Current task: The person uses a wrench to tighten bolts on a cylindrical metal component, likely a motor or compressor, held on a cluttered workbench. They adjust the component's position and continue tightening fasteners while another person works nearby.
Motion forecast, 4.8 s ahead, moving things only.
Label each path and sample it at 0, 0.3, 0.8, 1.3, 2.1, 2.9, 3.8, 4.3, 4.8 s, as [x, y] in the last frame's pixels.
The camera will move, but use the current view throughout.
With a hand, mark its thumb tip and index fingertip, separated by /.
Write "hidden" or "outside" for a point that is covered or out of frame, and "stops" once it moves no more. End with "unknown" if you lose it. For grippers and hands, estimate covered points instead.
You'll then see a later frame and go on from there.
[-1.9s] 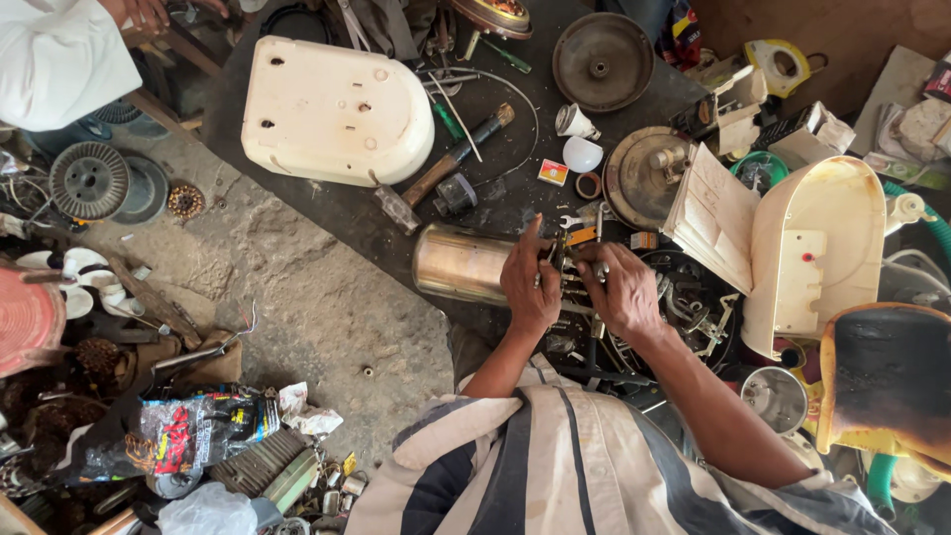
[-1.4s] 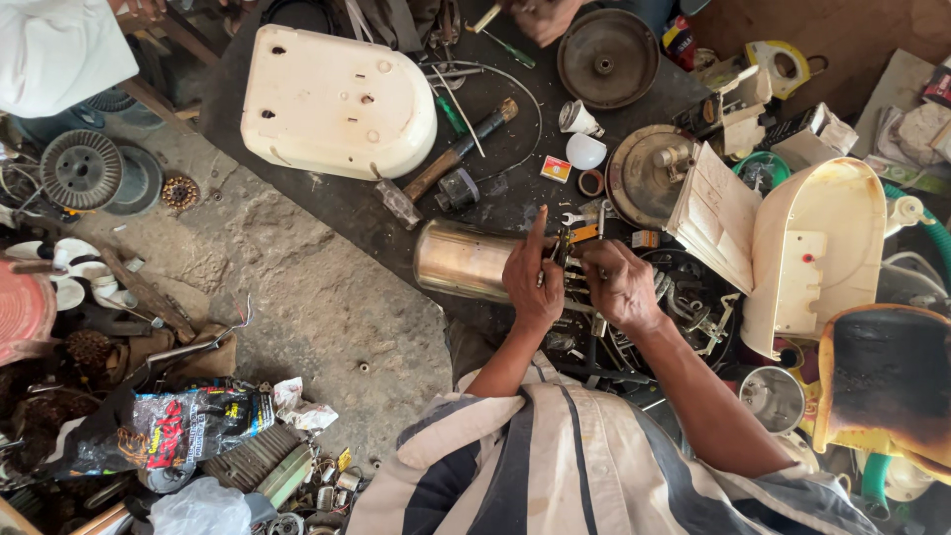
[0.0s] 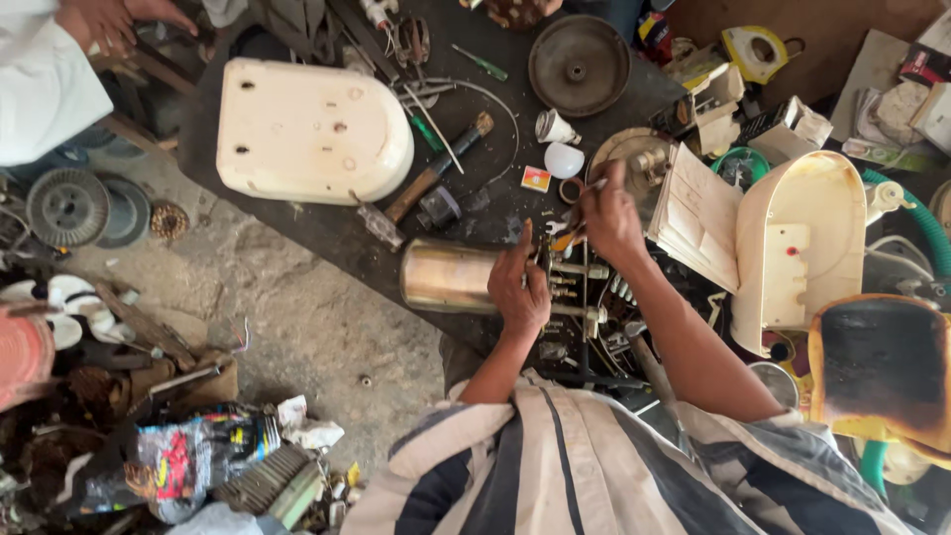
steel cylindrical tank with flange and pipes: [470, 279] [469, 278] [469, 279] [469, 280] [469, 283] [469, 294] [471, 308] [486, 260] [476, 271]
metal socket wrench: [582, 205] [591, 230] [566, 293] [565, 296] [574, 305] [566, 319] [578, 308] [593, 280] [577, 312]
small steel spanner: [530, 270] [528, 271] [530, 272] [528, 276] [528, 286] [521, 318] [505, 361] [501, 311] [489, 297]
left hand: [526, 260]/[527, 222] [527, 252]/[530, 219] [526, 262]/[529, 223] [527, 265]/[528, 224] [530, 275]/[523, 226] [522, 303]/[520, 263] [517, 353]/[512, 319] [517, 302]/[520, 284] [506, 294]/[513, 281]
right hand: [581, 182]/[590, 173] [590, 230]/[602, 221] [567, 310]/[568, 316] [556, 317]/[564, 316] [568, 308]/[561, 283] [569, 345]/[559, 321] [567, 320]/[576, 316] [581, 289]/[589, 289] [572, 323]/[581, 308]

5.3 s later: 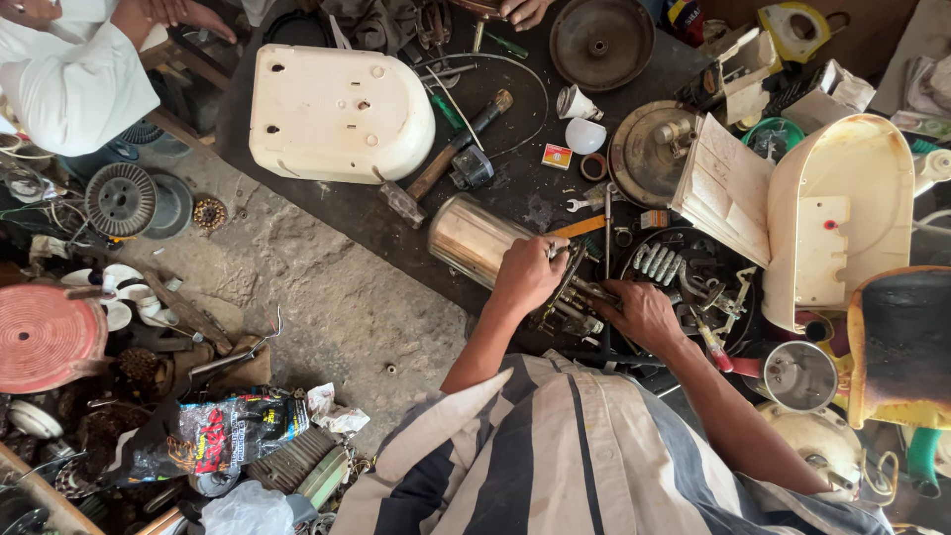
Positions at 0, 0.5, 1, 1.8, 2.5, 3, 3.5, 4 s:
metal socket wrench: [597, 291] [595, 291] [646, 279] [582, 317] [621, 309] [564, 326] [618, 248] [590, 334]
small steel spanner: [553, 251] [561, 243] [554, 273] stops
left hand: [563, 256]/[564, 245] [567, 249]/[559, 234] [564, 263]/[566, 249] [566, 264]/[562, 244] [565, 264]/[559, 243] [563, 263]/[559, 243] [560, 286]/[555, 246] [554, 285]/[558, 249]
right hand: [594, 303]/[602, 289] [592, 301]/[601, 290] [649, 272]/[645, 275] [583, 311]/[582, 298] [601, 296]/[602, 293] [566, 331]/[570, 313] [619, 243]/[604, 260] [582, 313]/[586, 310]

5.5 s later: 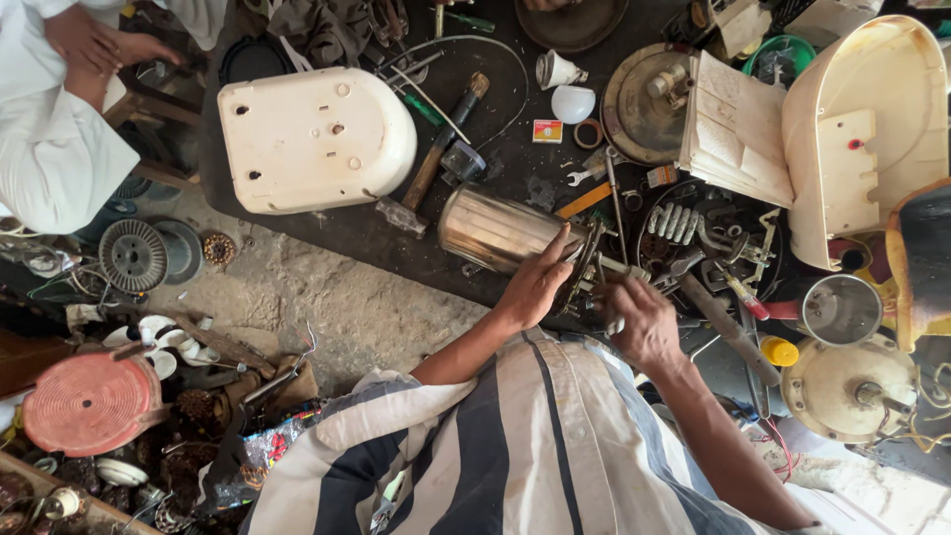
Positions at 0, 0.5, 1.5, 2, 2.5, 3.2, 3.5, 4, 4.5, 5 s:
steel cylindrical tank with flange and pipes: [507, 238] [505, 236] [513, 219] [512, 218] [512, 216] [513, 216] [514, 216] [512, 220] [520, 207] [520, 209]
metal socket wrench: [614, 315] [645, 211] [645, 288] [629, 279] [639, 257] [590, 310] [612, 297] [627, 241] [669, 269] [590, 312]
right hand: [600, 291]/[604, 288] [637, 216]/[621, 229] [629, 272]/[624, 275] [626, 260]/[608, 266] [658, 243]/[638, 253] [576, 304]/[588, 293] [598, 279]/[602, 281] [638, 217]/[624, 228] [649, 262]/[635, 272] [585, 300]/[592, 293]

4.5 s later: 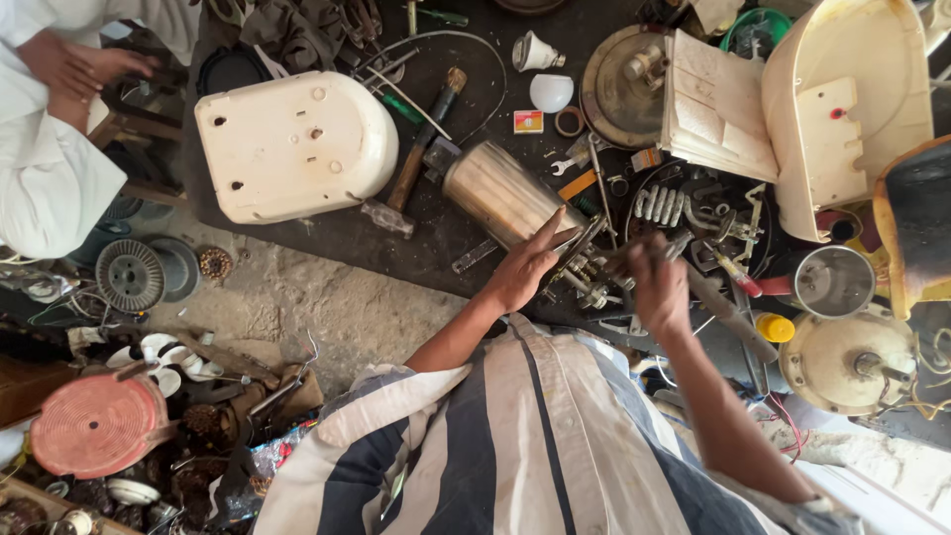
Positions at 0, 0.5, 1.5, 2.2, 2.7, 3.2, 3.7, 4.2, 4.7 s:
metal socket wrench: [661, 253] [584, 300] [579, 300] [640, 246] [642, 231] [596, 294] [604, 279] [641, 248] [635, 225]
right hand: [641, 247]/[628, 257] [578, 289]/[585, 281] [570, 288]/[583, 280] [627, 234]/[610, 245] [656, 209]/[629, 228] [591, 284]/[593, 276] [587, 278]/[596, 264] [638, 233]/[647, 224] [623, 224]/[637, 210]

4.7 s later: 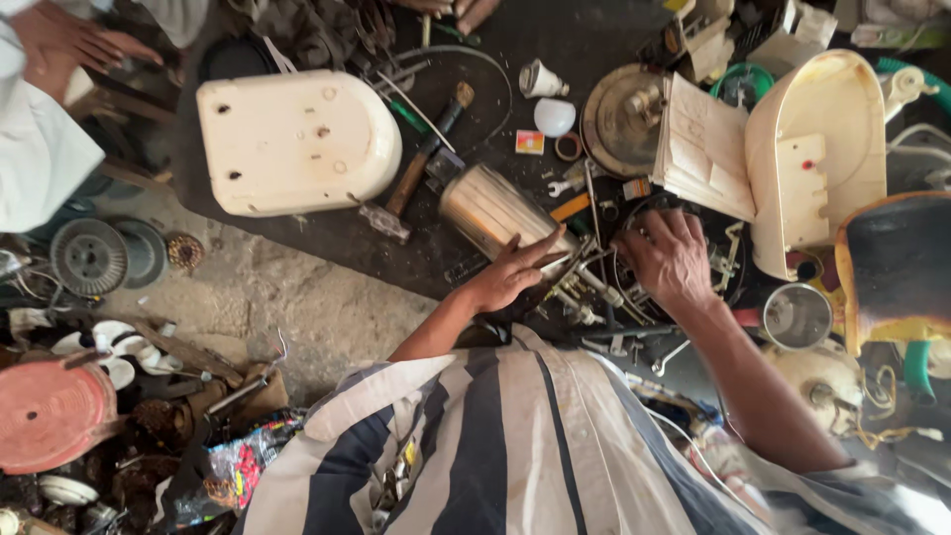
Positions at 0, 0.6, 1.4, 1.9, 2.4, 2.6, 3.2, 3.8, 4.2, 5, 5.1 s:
metal socket wrench: [621, 250] [598, 256] [575, 266] [582, 274] [583, 252] [590, 250] [575, 267] [585, 274] [592, 272] [596, 251] [600, 252]
small steel spanner: [553, 265] [564, 261] [545, 273] [545, 274] [558, 254] [563, 252] [549, 273] [553, 277] [559, 265] [575, 245] [576, 244]
left hand: [541, 273]/[559, 230] [566, 284]/[554, 215] [541, 293]/[540, 229] [539, 293]/[533, 229] [553, 271]/[555, 208] [557, 268]/[559, 206] [549, 290]/[543, 226] [554, 294]/[546, 226] [560, 283]/[555, 217] [566, 261]/[568, 198] [569, 256]/[572, 195]
right hand: [610, 248]/[624, 236] [591, 262]/[609, 250] [572, 280]/[585, 266] [581, 278]/[600, 265] [600, 264]/[603, 256] [603, 263]/[604, 253] [591, 281]/[593, 268] [594, 276]/[609, 265] [600, 278]/[617, 266] [618, 257]/[619, 250] [610, 254]/[621, 247]

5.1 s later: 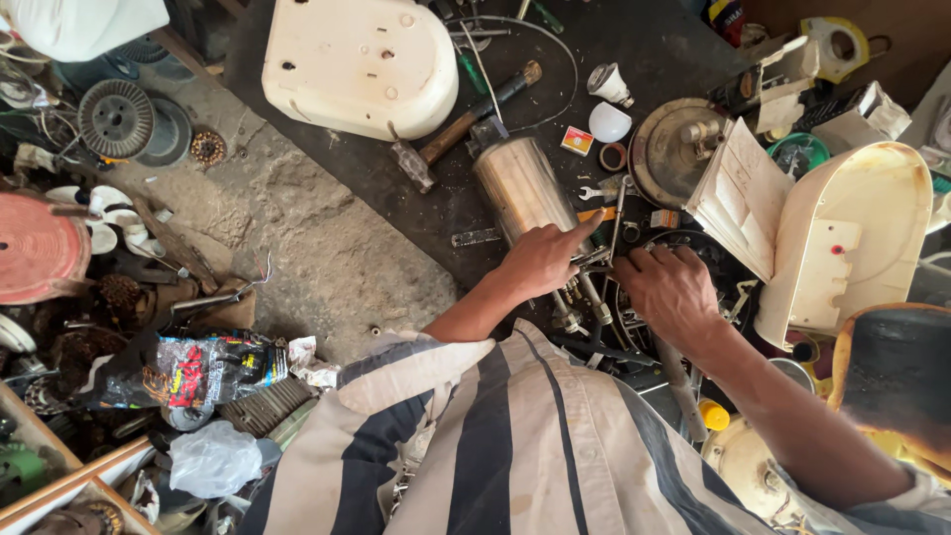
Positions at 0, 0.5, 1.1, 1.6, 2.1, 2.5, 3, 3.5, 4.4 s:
steel cylindrical tank with flange and pipes: [526, 196] [528, 194] [521, 203] [515, 204] [512, 200] stops
metal socket wrench: [606, 269] [615, 262] [606, 266] [601, 271] [597, 270] [593, 261] [576, 270] [574, 278] [587, 273]
small steel spanner: [585, 257] [596, 255] [585, 262] [580, 268] [572, 259] [572, 254] [559, 266] [551, 280] [560, 260]
left hand: [574, 267]/[598, 208] [574, 253]/[606, 206] [571, 265]/[608, 218] [564, 276]/[596, 215] [558, 276]/[582, 209] [564, 272]/[587, 207] [553, 287]/[579, 222] [549, 297]/[579, 229] [540, 280]/[569, 216]
right hand: [616, 274]/[628, 271] [630, 276]/[638, 268] [610, 274]/[617, 270] [598, 278]/[615, 267] [614, 277]/[609, 268] [612, 270]/[614, 264] [595, 282]/[612, 283] [583, 280]/[585, 268] [594, 281]/[602, 273]

